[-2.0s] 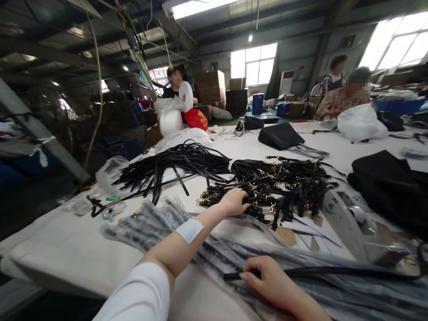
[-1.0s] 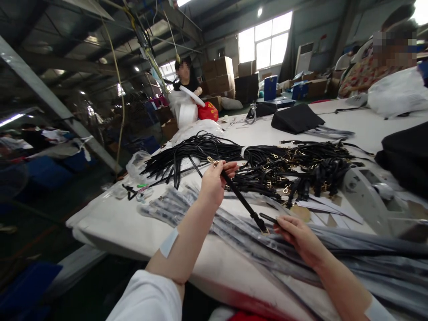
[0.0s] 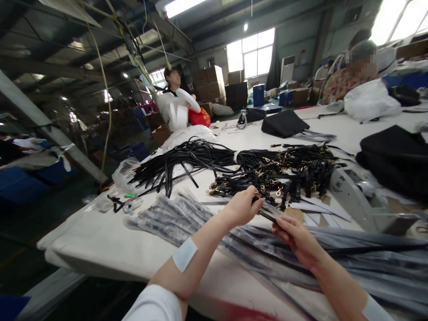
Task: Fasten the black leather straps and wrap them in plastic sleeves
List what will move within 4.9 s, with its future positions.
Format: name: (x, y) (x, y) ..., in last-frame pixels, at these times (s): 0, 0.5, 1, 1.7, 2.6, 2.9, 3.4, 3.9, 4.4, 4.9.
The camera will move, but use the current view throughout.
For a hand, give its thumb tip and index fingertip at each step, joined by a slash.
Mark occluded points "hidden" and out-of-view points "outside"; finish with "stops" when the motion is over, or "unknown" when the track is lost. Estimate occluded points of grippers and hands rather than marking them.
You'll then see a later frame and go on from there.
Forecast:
long black leather strap: (358, 252) (352, 245) (359, 240) (358, 223) (352, 228) (343, 233) (351, 224) (357, 224) (354, 222) (349, 221)
short black strap with gold clasp: (256, 201) (248, 215) (255, 220) (252, 224) (252, 225) (252, 224) (256, 225) (259, 223) (261, 219) (259, 219)
left hand: (263, 202)/(261, 202) (263, 194)/(276, 206) (280, 211)/(281, 213) (280, 220)/(278, 220) (277, 219)/(277, 212) (278, 222)/(278, 213) (285, 230)/(285, 223) (289, 225)/(290, 217) (286, 215)/(286, 210) (288, 223)/(289, 215)
right hand: (276, 216)/(272, 228) (279, 210)/(275, 221) (284, 213)/(279, 216) (320, 210)/(307, 212) (304, 213)/(294, 215) (294, 216)/(287, 216) (321, 217)/(305, 204) (303, 214)/(305, 225) (296, 214)/(290, 221) (297, 216)/(288, 222)

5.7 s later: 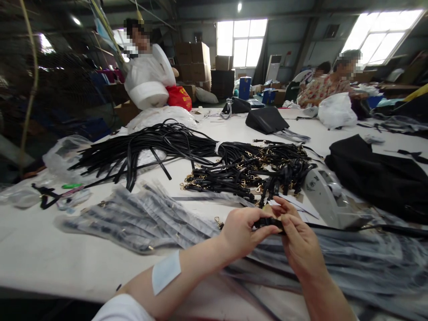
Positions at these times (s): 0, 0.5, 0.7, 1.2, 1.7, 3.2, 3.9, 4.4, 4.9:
long black leather strap: (341, 229) (338, 227) (337, 227) (339, 229) (335, 228) (306, 222) (316, 223) stops
short black strap with gold clasp: (246, 227) (246, 226) (246, 225) (241, 226) (244, 218) (229, 215) (239, 222) (235, 211) (240, 223)
left hand: (280, 232)/(275, 220) (278, 230)/(274, 220) (278, 229)/(274, 220) (269, 217)/(273, 214) (257, 196)/(267, 208) (242, 233)/(241, 222) (264, 235)/(270, 226) (260, 223)/(261, 211) (266, 234)/(267, 224)
right hand: (281, 218)/(270, 219) (280, 217)/(270, 220) (278, 218)/(275, 227) (268, 227)/(268, 220) (270, 227)/(273, 223) (264, 216)/(258, 230) (263, 224)/(268, 241) (268, 220)/(268, 233) (266, 226)/(268, 239)

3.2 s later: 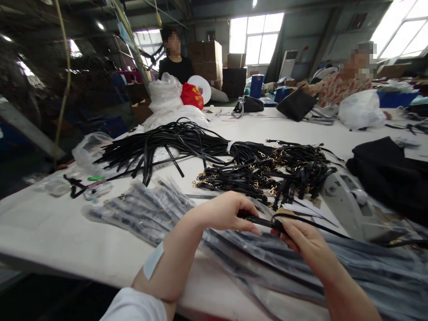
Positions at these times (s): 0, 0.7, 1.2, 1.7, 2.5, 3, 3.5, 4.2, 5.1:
long black leather strap: (328, 230) (339, 232) (340, 232) (341, 232) (289, 263) stops
short black strap with gold clasp: (241, 216) (250, 223) (247, 212) (251, 225) (169, 228) stops
long translucent plastic sleeve: (224, 196) (224, 196) (224, 196) (224, 196) (224, 196) (261, 211) (262, 224) (261, 226) (258, 224)
left hand: (259, 236)/(257, 225) (282, 240)/(287, 232) (278, 228)/(279, 215) (285, 239)/(285, 229) (225, 173)/(222, 171) (251, 205)/(254, 196) (244, 222)/(240, 225) (244, 226)/(240, 229) (243, 228)/(240, 229)
right hand: (281, 221)/(274, 234) (280, 228)/(285, 247) (286, 225)/(285, 238) (284, 231)/(285, 245) (290, 213)/(286, 216) (282, 219)/(278, 215) (282, 216)/(280, 218) (281, 211)/(279, 211) (271, 179)/(273, 181)

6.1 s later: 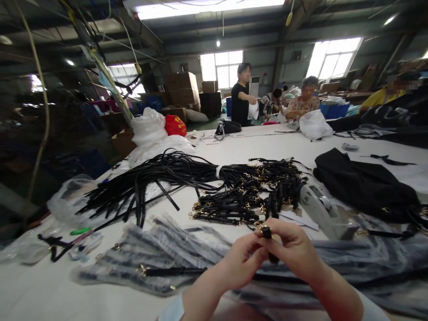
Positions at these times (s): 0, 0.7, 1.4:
short black strap with gold clasp: (269, 243) (259, 254) (250, 251)
left hand: (268, 250)/(271, 251) (263, 237)/(256, 251) (243, 224)/(246, 225)
right hand: (261, 236)/(258, 237) (252, 222)/(249, 210) (240, 248)/(249, 259)

